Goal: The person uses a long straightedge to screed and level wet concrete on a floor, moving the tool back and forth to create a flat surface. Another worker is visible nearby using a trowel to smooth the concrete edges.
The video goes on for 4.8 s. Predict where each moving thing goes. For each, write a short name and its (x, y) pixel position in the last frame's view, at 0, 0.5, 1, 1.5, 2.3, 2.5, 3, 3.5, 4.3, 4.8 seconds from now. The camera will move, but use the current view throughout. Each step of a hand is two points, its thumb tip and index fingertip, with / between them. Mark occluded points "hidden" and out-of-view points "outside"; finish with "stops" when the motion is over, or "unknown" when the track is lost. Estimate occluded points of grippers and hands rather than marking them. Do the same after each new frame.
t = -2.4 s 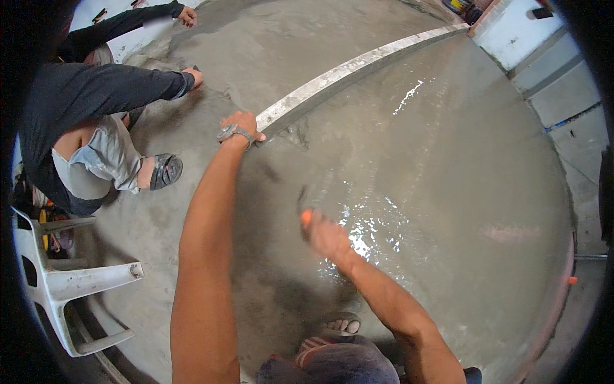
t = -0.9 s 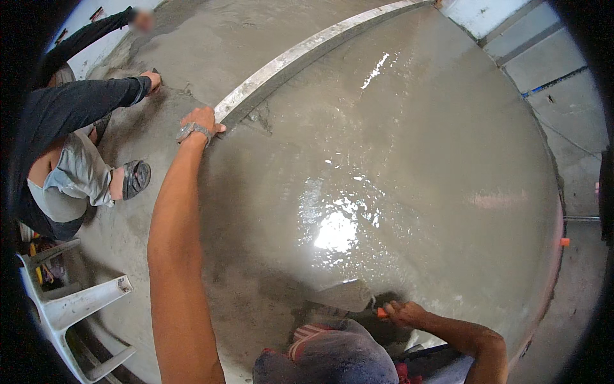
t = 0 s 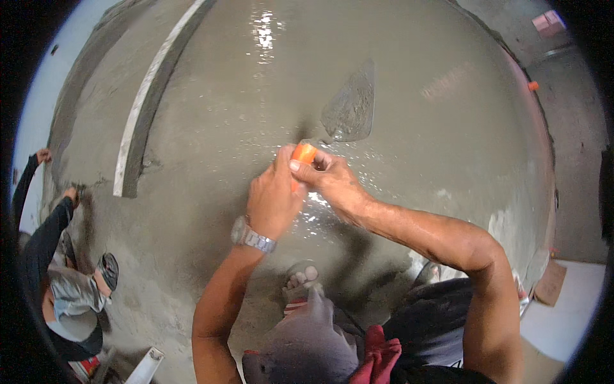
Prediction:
trowel with orange handle: (331, 130) (357, 289) (232, 176) (375, 261) (325, 254) (266, 202) (305, 199) (234, 136) (423, 234) (233, 126)
left hand: (307, 183)/(289, 150) (338, 284)/(331, 277) (212, 191)/(206, 186) (354, 257)/(350, 251) (299, 253)/(297, 247) (237, 206)/(232, 206) (271, 202)/(267, 191) (207, 151)/(203, 154) (403, 231)/(396, 228) (213, 148)/(213, 155)
right hand: (294, 167)/(296, 172) (434, 229)/(431, 228) (449, 220)/(447, 220) (455, 217)/(452, 217) (452, 210)/(449, 211) (453, 210)/(450, 212) (454, 210)/(451, 212) (456, 211)/(454, 214) (478, 228)/(475, 230) (467, 213)/(466, 215)

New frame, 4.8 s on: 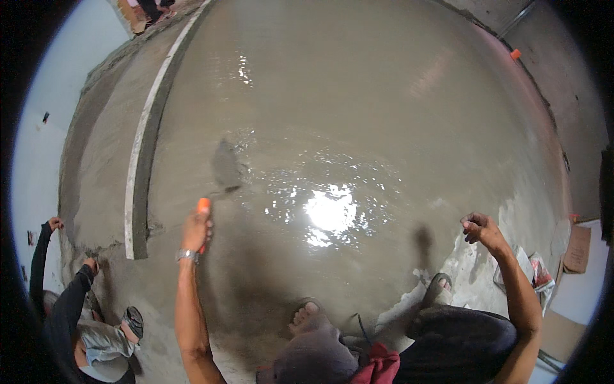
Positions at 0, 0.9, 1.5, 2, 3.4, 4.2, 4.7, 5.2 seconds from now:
trowel with orange handle: (223, 186) (396, 169) (492, 228) (496, 218) (466, 207) stops
left hand: (210, 208)/(212, 213) (351, 276)/(342, 247) (281, 329)/(277, 295) (311, 316)/(300, 264) (496, 312)/(498, 290) (507, 261)/(508, 260) (503, 303)/(492, 297) (460, 342)/(447, 330)
right hand: (464, 224)/(464, 226) (380, 211)/(380, 209) (468, 223)/(472, 227) (481, 216)/(479, 222) (395, 97)/(395, 102) (397, 122)/(399, 126) (402, 123)/(401, 124) (388, 120)/(390, 123)

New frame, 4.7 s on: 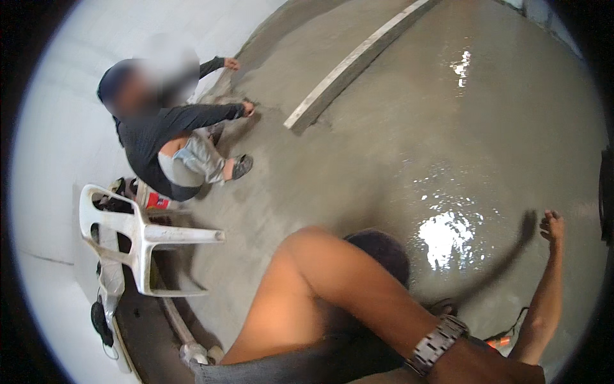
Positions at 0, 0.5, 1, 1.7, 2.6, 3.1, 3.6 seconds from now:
left hand: outside (434, 374)/(436, 360) (428, 382)/(430, 373) (427, 297)/(430, 272) (440, 324)/(471, 306) (383, 159)/(376, 138) (298, 139)/(288, 128)
right hand: (545, 212)/(544, 213) (538, 198)/(538, 202) (539, 201)/(540, 205) (529, 201)/(531, 194) (524, 194)/(527, 194) (553, 234)/(553, 232) (510, 353)/(513, 361)

